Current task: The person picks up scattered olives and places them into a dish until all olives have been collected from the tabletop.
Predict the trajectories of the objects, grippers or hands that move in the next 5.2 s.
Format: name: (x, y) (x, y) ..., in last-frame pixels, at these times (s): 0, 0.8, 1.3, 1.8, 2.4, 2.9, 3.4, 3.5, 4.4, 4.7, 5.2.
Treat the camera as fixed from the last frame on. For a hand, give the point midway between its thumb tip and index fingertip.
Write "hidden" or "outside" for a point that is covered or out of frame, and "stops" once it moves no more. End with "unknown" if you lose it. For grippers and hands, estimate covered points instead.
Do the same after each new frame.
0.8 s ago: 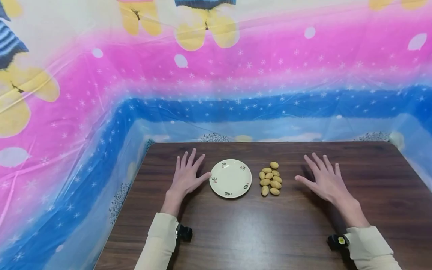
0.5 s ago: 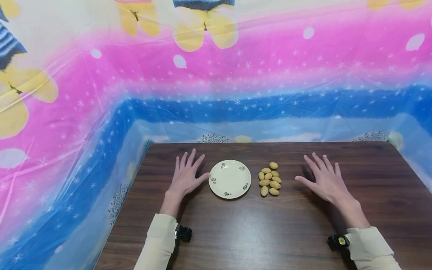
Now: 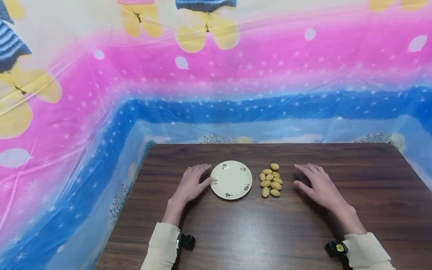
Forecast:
yellow olive: (275, 193) (275, 193) (275, 193) (275, 193) (274, 194) (275, 195) (273, 196) (273, 196) (264, 186) (257, 181) (247, 177)
right hand: (286, 172) (274, 178) (269, 182) (268, 188) (267, 192) (268, 193) (266, 193) (266, 193) (258, 183) (252, 179) (241, 174)

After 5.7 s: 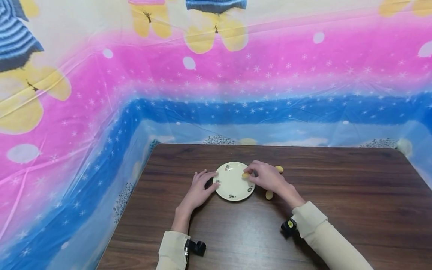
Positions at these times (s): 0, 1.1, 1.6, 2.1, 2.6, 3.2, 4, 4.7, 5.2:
yellow olive: (269, 195) (269, 195) (269, 195) (269, 195) (269, 195) (268, 195) (269, 195) (264, 191) (258, 188)
right hand: (240, 173) (245, 172) (250, 176) (256, 181) (261, 188) (261, 191) (261, 192) (256, 189) (250, 186)

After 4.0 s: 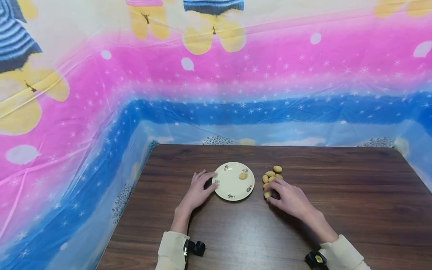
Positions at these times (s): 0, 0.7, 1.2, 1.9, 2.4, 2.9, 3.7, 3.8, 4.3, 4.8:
yellow olive: (267, 195) (262, 191) (257, 188) (251, 184) (247, 182) stops
right hand: (260, 192) (255, 189) (249, 186) (244, 182) (240, 180) (239, 179) (248, 180) (250, 180) (259, 180) (261, 182)

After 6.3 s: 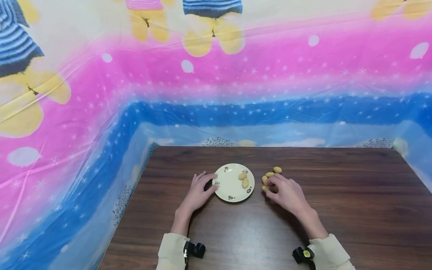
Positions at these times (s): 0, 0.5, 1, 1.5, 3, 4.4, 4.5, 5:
yellow olive: (265, 187) (259, 185) (255, 181) (250, 176) (239, 172) stops
right hand: (259, 186) (253, 184) (249, 179) (244, 175) (232, 170) (251, 169) (252, 170) (256, 175)

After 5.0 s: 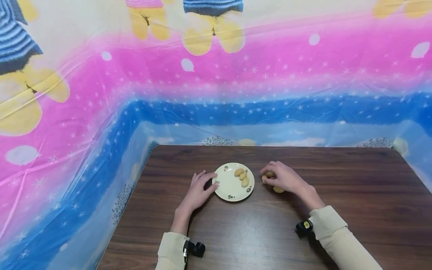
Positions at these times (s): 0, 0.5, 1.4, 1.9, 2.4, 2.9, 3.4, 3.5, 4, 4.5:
yellow olive: (264, 178) (265, 179) (259, 181) (251, 185) (246, 189) (241, 190) stops
right hand: (256, 175) (256, 177) (251, 179) (244, 184) (238, 187) (233, 188) (235, 187) (236, 186) (247, 179) (256, 174)

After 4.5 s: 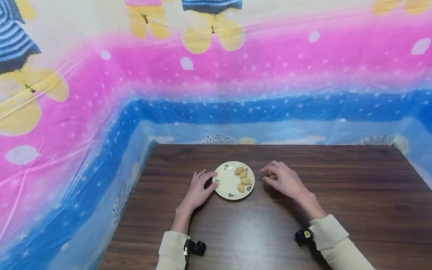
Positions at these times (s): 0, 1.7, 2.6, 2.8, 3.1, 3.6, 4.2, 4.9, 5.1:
yellow olive: hidden (277, 167) (276, 170) (273, 171) (268, 174) (258, 178) (245, 183) (234, 189) (234, 192)
right hand: (256, 173) (271, 165) (269, 167) (266, 169) (261, 172) (252, 176) (240, 180) (229, 186) (228, 188)

